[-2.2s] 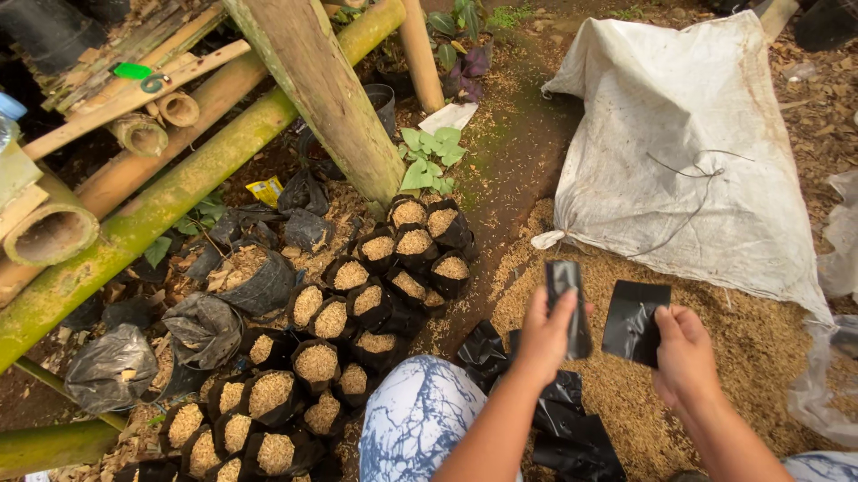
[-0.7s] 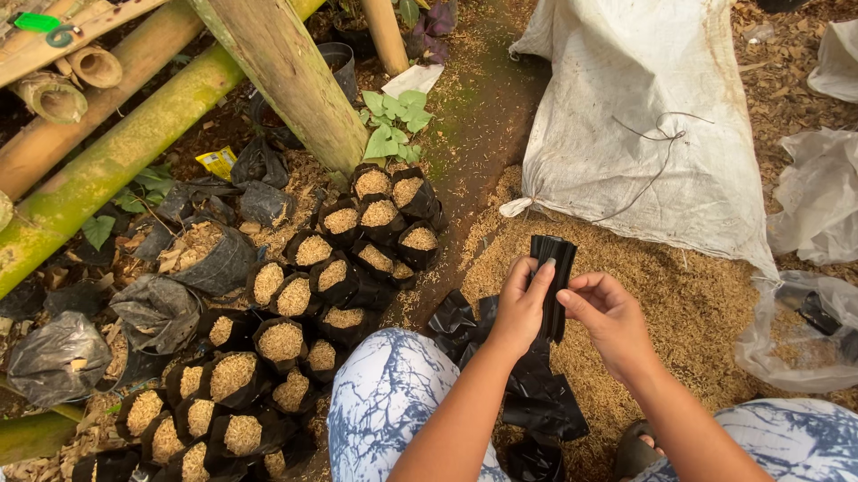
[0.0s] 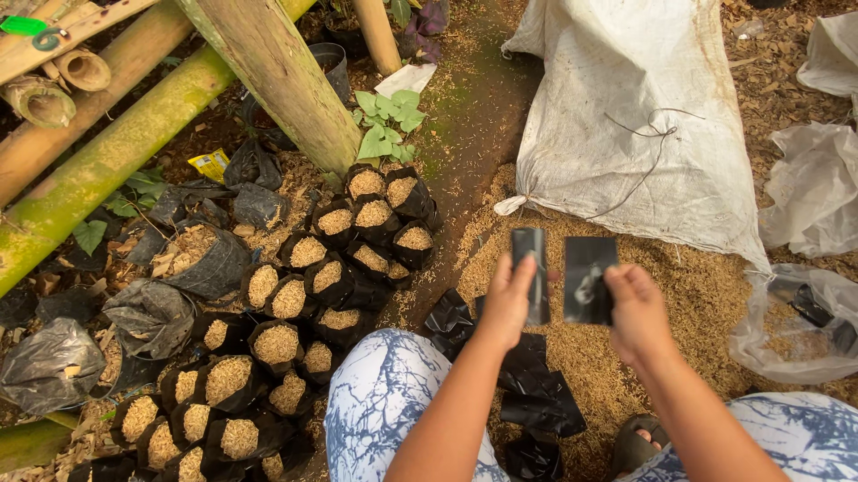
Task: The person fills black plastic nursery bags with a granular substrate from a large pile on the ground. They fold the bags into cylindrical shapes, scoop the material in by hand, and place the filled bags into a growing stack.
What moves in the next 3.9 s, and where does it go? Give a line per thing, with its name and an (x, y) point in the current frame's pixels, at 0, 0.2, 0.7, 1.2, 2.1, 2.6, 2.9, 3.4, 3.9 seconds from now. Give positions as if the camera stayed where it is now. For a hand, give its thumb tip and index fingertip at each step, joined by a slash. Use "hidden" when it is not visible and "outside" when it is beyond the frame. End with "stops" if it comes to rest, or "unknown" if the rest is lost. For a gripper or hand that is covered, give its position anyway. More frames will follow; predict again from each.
bundle of folded black nursery bags: (531, 276) (513, 267) (537, 276) (548, 283) (504, 270) (542, 279) (547, 285) (526, 276) (510, 273)
black plastic nursery bag: (590, 280) (570, 306) hidden hidden hidden hidden hidden hidden hidden
black plastic nursery bag: hidden hidden hidden (571, 288) (597, 262) hidden hidden hidden hidden
left hand: (532, 257)/(538, 259) (499, 242)/(523, 244) (535, 262)/(541, 273) (541, 261)/(548, 274) (499, 249)/(510, 256) (549, 266)/(537, 279) (553, 270)/(543, 283) (518, 249)/(525, 266) (501, 249)/(514, 259)
right hand: (611, 270)/(606, 277) (578, 294)/(569, 299) (558, 293)/(558, 282) (576, 285)/(576, 291) (620, 261)/(617, 263) (559, 287)/(561, 298) (568, 288)/(567, 294) (612, 269)/(611, 276) (549, 299)/(549, 304)

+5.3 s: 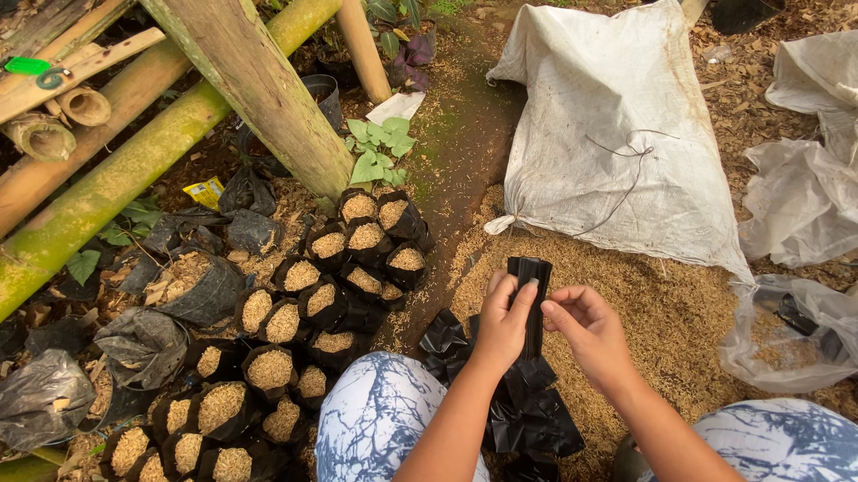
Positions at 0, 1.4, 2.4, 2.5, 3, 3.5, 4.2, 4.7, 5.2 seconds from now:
bundle of folded black nursery bags: (528, 303) (544, 306) (547, 313) (548, 312) (517, 298) (482, 286) (534, 308) (539, 308) (491, 290)
black plastic nursery bag: hidden hidden hidden hidden (569, 294) (622, 268) hidden hidden hidden
black plastic nursery bag: hidden hidden hidden hidden hidden hidden hidden (569, 304) (594, 300)
left hand: (532, 286)/(530, 295) (569, 309)/(552, 302) (553, 298)/(555, 299) (551, 298)/(553, 300) (506, 276)/(521, 274) (469, 264)/(482, 260) (539, 292)/(532, 299) (537, 285)/(542, 298) (474, 264)/(490, 258)
right hand: (548, 308)/(552, 300) (573, 296)/(569, 291) (568, 306)/(575, 302) (571, 305)/(574, 304) (609, 287)/(608, 292) (668, 267)/(671, 272) (552, 306)/(559, 307) (580, 300)/(579, 302) (610, 288)/(606, 293)

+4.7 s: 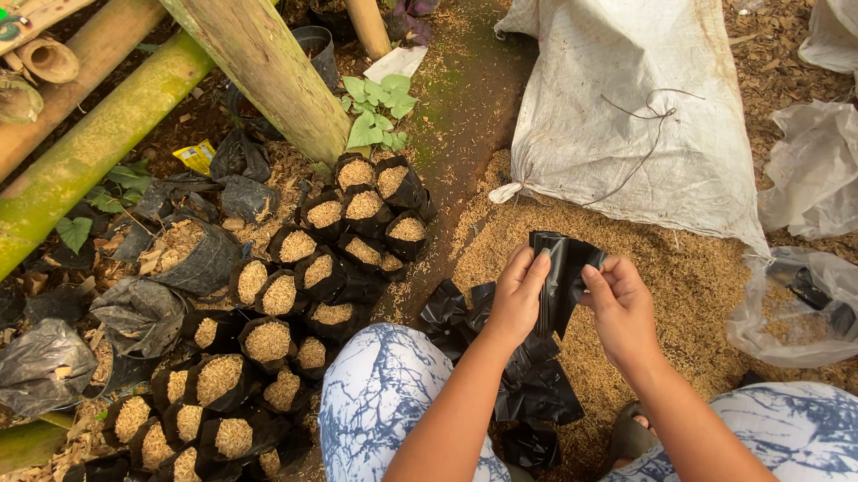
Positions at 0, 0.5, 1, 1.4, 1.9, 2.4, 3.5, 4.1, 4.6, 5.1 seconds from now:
bundle of folded black nursery bags: (546, 278) (495, 259) (520, 273) (504, 265) (507, 268) (545, 279) (496, 260) (525, 275) stops
black plastic nursery bag: (578, 274) (603, 271) (549, 347) stops
black plastic nursery bag: hidden (532, 242) (564, 265) (547, 292) hidden hidden hidden hidden hidden hidden
left hand: (544, 255)/(549, 268) (478, 232)/(495, 226) (515, 242)/(527, 252) (493, 236)/(509, 239) (508, 241)/(510, 253) (552, 259)/(550, 269) (479, 229)/(497, 229) (519, 242)/(535, 248) (524, 245)/(533, 257) (522, 242)/(530, 241)
right hand: (588, 270)/(587, 272) (621, 258)/(616, 263) (582, 265)/(572, 261) (560, 294)/(560, 289) (526, 337)/(533, 329) (568, 276)/(568, 276) (622, 256)/(613, 260) (586, 267)/(596, 276) (551, 289)/(552, 292) (589, 268)/(593, 285)

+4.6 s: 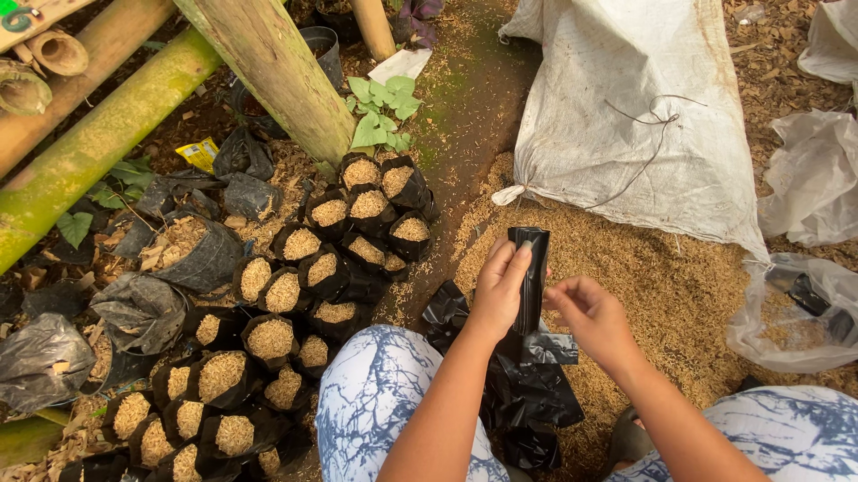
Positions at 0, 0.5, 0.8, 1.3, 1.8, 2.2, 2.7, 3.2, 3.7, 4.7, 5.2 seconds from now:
bundle of folded black nursery bags: (528, 277) (530, 278) (501, 268) (519, 277) (520, 277) (486, 288) (435, 327) (458, 306) (624, 354) (823, 359) (823, 359)
black plastic nursery bag: hidden hidden hidden hidden (547, 265) (520, 273) (560, 270) hidden hidden hidden hidden
black plastic nursery bag: hidden hidden hidden hidden hidden hidden (474, 320) (485, 290) hidden hidden hidden
black plastic nursery bag: hidden hidden hidden hidden hidden hidden hidden hidden hidden (547, 297) (544, 269)
left hand: (527, 248)/(536, 260) (525, 245)/(533, 244) (492, 236)/(509, 238) (520, 250)/(527, 262) (523, 254)/(528, 259) (483, 252)/(494, 252) (436, 281)/(434, 297) (443, 256)/(459, 259) (544, 294)/(549, 302) (549, 284)/(527, 296) (550, 287)/(541, 283)
right hand: (553, 292)/(554, 295) (590, 272)/(594, 289) (550, 296)/(554, 305) (550, 276)/(545, 282) (548, 272)/(549, 279) (535, 269)/(540, 277) (584, 257)/(586, 265) (523, 323)/(523, 332) (582, 336)/(589, 322) (587, 291)/(592, 284) (568, 267)/(566, 273)

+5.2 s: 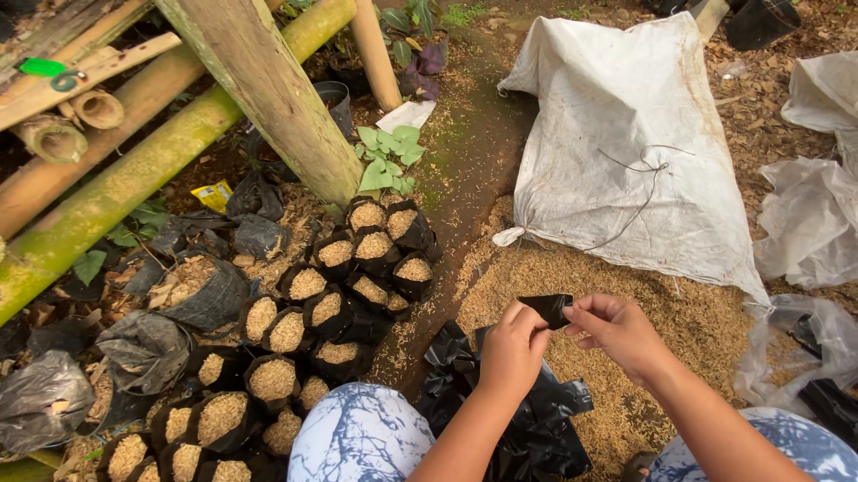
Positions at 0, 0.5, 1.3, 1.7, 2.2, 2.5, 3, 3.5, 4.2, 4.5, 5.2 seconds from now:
black plastic nursery bag: (546, 311) (565, 321) (556, 328) (559, 327) (565, 332) (568, 335) (559, 337) (553, 346) (555, 354) (563, 333) (547, 352)
left hand: (551, 328)/(543, 325) (553, 322)/(545, 328) (538, 332)/(531, 322) (551, 333)/(539, 309) (533, 337)/(538, 318) (537, 344)/(553, 328) (530, 347)/(543, 326) (530, 361)/(537, 338) (548, 372)/(571, 335) (522, 311)/(517, 299) (507, 319)/(534, 325)
right hand: (569, 308)/(567, 315) (583, 318)/(581, 321) (579, 323)/(579, 310) (567, 332)/(564, 325) (594, 325)/(591, 315) (587, 324)/(586, 307) (565, 365)/(556, 358) (552, 365)/(550, 364) (546, 365)/(536, 359) (566, 347)/(563, 329) (556, 370)/(552, 357)

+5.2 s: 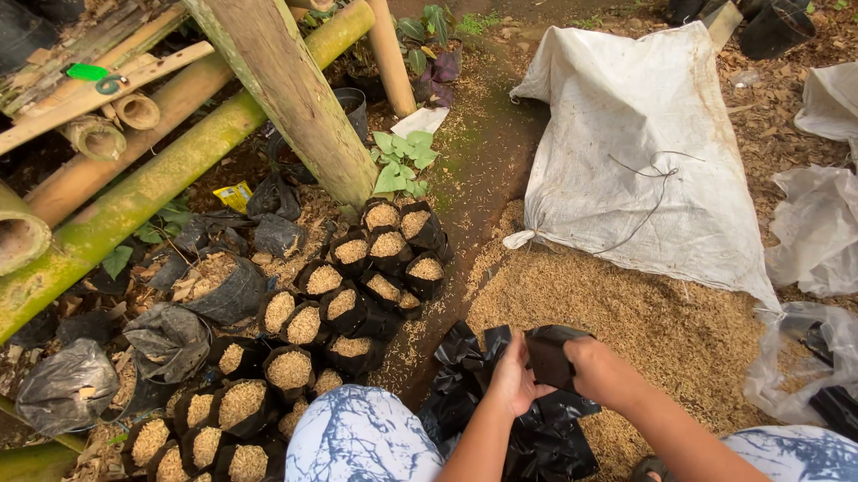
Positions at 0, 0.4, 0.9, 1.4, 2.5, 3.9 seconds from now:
black plastic nursery bag: (556, 356) (564, 368) (567, 377) (565, 376) (526, 363) (580, 352)
left hand: (517, 322)/(544, 329) (537, 324)/(566, 334) (543, 330)/(566, 339) (549, 338)/(570, 344) (499, 344)/(520, 336) (543, 330)/(577, 315)
right hand: (565, 375)/(562, 362) (577, 388)/(572, 382) (577, 400)/(575, 390) (579, 402)/(565, 380) (581, 360)/(555, 296) (588, 359)/(583, 338)

